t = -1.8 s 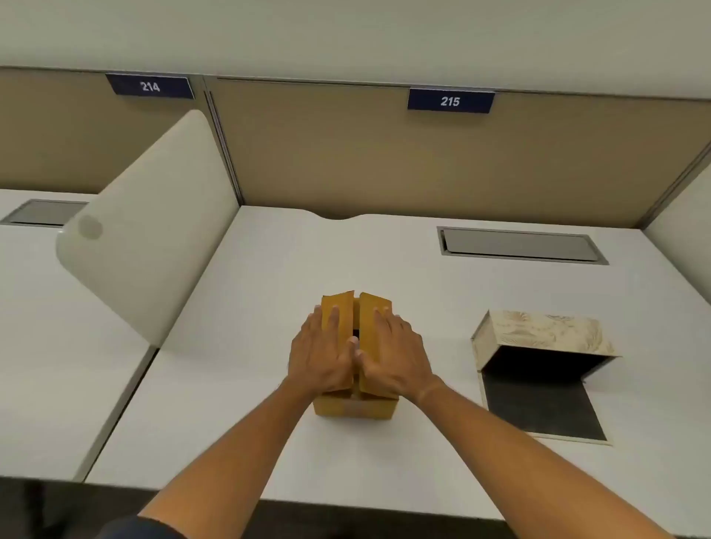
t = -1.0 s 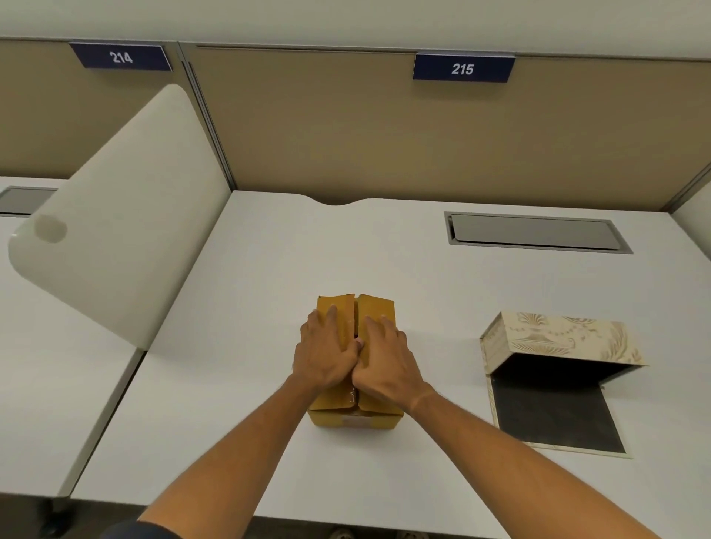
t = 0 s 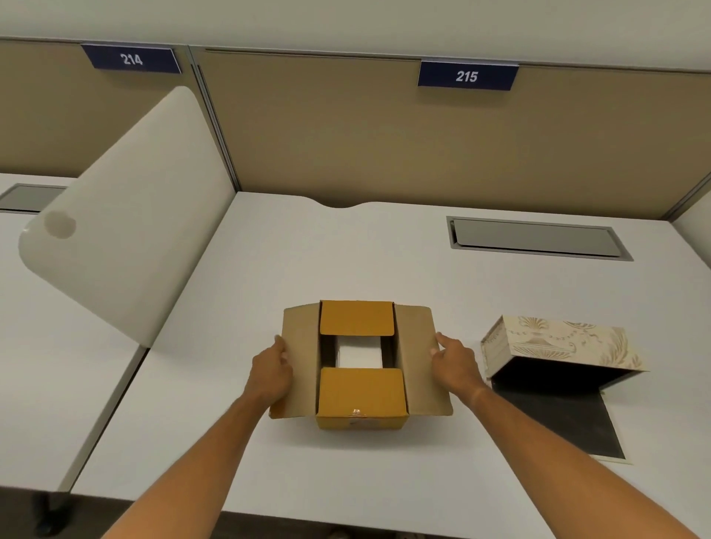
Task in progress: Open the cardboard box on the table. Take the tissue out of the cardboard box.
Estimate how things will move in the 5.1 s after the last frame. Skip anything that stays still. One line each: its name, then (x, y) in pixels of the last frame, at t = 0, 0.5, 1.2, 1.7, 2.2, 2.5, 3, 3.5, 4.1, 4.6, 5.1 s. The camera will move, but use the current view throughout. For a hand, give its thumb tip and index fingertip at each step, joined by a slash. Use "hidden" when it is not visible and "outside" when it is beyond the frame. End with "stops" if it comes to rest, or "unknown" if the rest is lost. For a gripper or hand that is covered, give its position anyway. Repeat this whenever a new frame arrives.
left hand: (284, 351)/(277, 336) (296, 354)/(291, 325) (340, 402)/(349, 379) (336, 498)/(349, 477) (347, 497)/(349, 480) (371, 422)/(367, 400) (347, 348)/(336, 343) (350, 356)/(341, 331) (325, 369)/(312, 330) (330, 364)/(314, 330) (323, 367)/(314, 338)
right hand: (433, 348)/(437, 333) (420, 331)/(430, 310) (375, 299)/(370, 297) (374, 274)/(369, 256) (372, 278)/(371, 258) (369, 283)/(372, 266) (353, 345)/(368, 340) (348, 347)/(363, 354) (335, 351)/(357, 356) (335, 348)/(354, 354) (339, 343)/(344, 343)

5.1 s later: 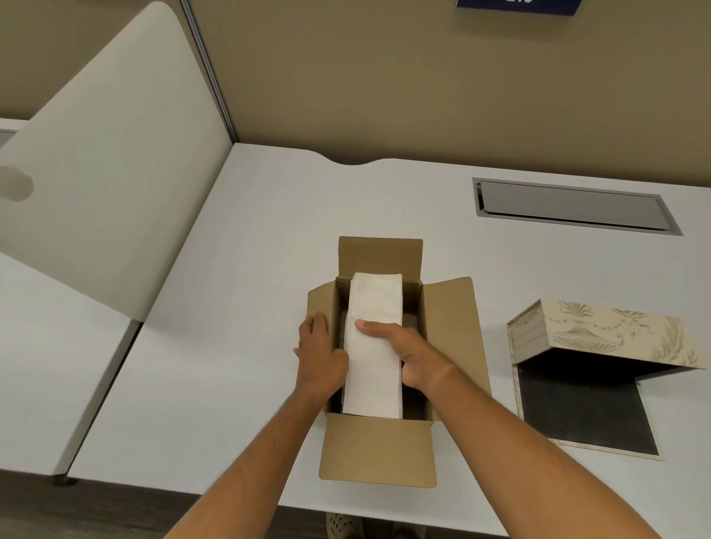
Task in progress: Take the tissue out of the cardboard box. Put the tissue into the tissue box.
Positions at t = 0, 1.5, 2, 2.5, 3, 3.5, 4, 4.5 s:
stack of white tissues: (374, 345) (494, 367) (543, 431) (654, 464) (683, 449) (663, 417) (641, 410) (644, 411)
left hand: (335, 352)/(325, 318) (446, 360)/(399, 312) (474, 380)/(458, 358) (560, 401)/(539, 389) (591, 414)/(568, 402) (575, 386)/(555, 379) (560, 382)/(535, 375) (562, 379)/(549, 393)
right hand: (354, 329)/(359, 327) (496, 323)/(489, 315) (599, 395)/(572, 379) (686, 436)/(659, 426) (687, 430)/(677, 430) (668, 403)/(656, 403) (657, 396)/(647, 402) (654, 393)/(654, 407)

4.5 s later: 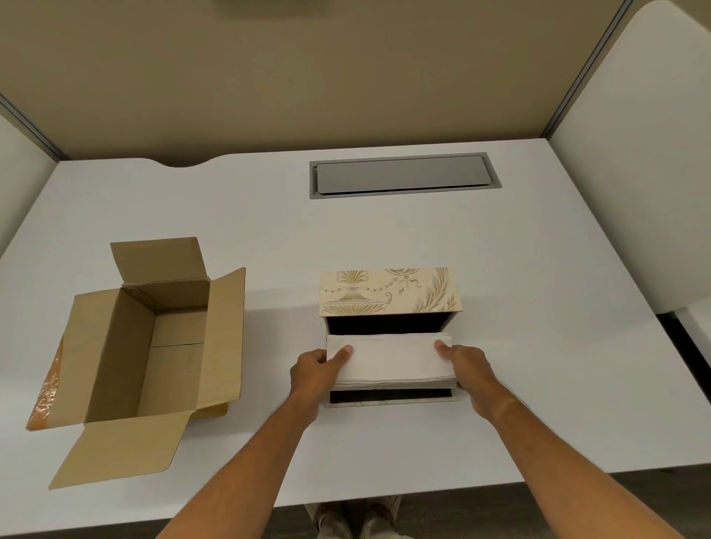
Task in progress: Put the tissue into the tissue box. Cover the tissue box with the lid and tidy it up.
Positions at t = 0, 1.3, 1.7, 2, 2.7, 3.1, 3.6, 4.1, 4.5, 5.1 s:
stack of white tissues: (391, 361) (390, 361) (392, 360) (392, 360) (392, 362) (392, 367) (393, 373) (393, 381) stops
cream patterned tissue box: (390, 307) (390, 307) (390, 307) (389, 305) (391, 311) (391, 321) (394, 331) (396, 338) stops
left hand: (346, 344)/(342, 360) (349, 346)/(340, 364) (347, 348)/(315, 338) (348, 352)/(318, 344) (348, 352)/(321, 349) (348, 352)/(320, 351) (348, 356)/(324, 354) (341, 366)/(326, 368) (330, 374)/(329, 371) (330, 375)/(327, 372)
right hand: (437, 340)/(443, 352) (438, 342)/(439, 360) (455, 326)/(461, 327) (446, 270)/(464, 265) (429, 306)/(444, 281) (435, 317)/(448, 292) (447, 339)/(456, 310) (450, 361)/(457, 324) (454, 365)/(458, 329) (436, 378)/(463, 323)

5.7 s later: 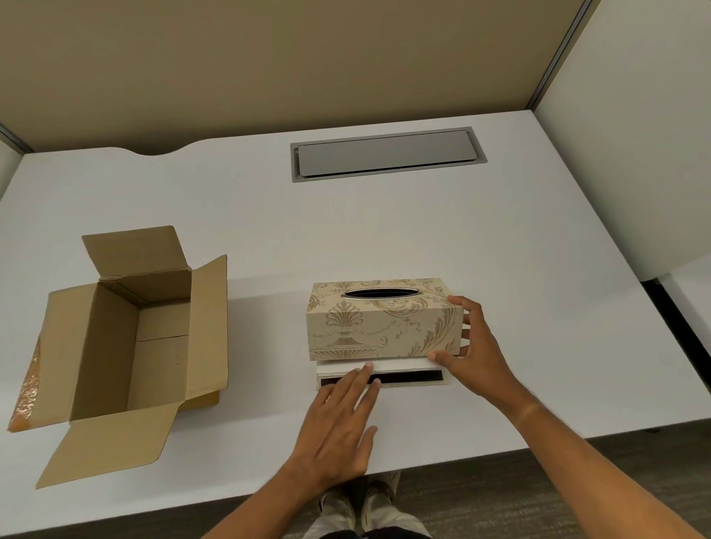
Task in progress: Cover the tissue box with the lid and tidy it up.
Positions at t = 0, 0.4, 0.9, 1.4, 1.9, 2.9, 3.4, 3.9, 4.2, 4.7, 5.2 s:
stack of white tissues: (380, 365) (381, 365) (381, 370) (387, 368) hidden hidden hidden (381, 336) stops
cream patterned tissue box: (384, 322) (384, 323) (385, 329) (385, 327) (387, 330) (386, 333) (385, 334) (385, 339) (386, 343) stops
left hand: (377, 436)/(374, 384) (387, 432)/(374, 374) (390, 435)/(374, 379) (392, 447)/(377, 386) (390, 440)/(375, 386) (392, 441)/(379, 386) (386, 406)/(379, 358) (360, 399)/(365, 356) (359, 408)/(365, 368) (358, 412)/(367, 378) (357, 416)/(364, 380)
right hand: (425, 355)/(449, 300) (425, 356)/(448, 301) (442, 354)/(447, 321) (377, 304)/(374, 292) (380, 314)/(368, 288) (392, 317)/(370, 291) (391, 317)/(370, 292) (381, 330)/(368, 296) (380, 335)/(368, 301) (381, 337)/(368, 307) (384, 335)/(369, 310)

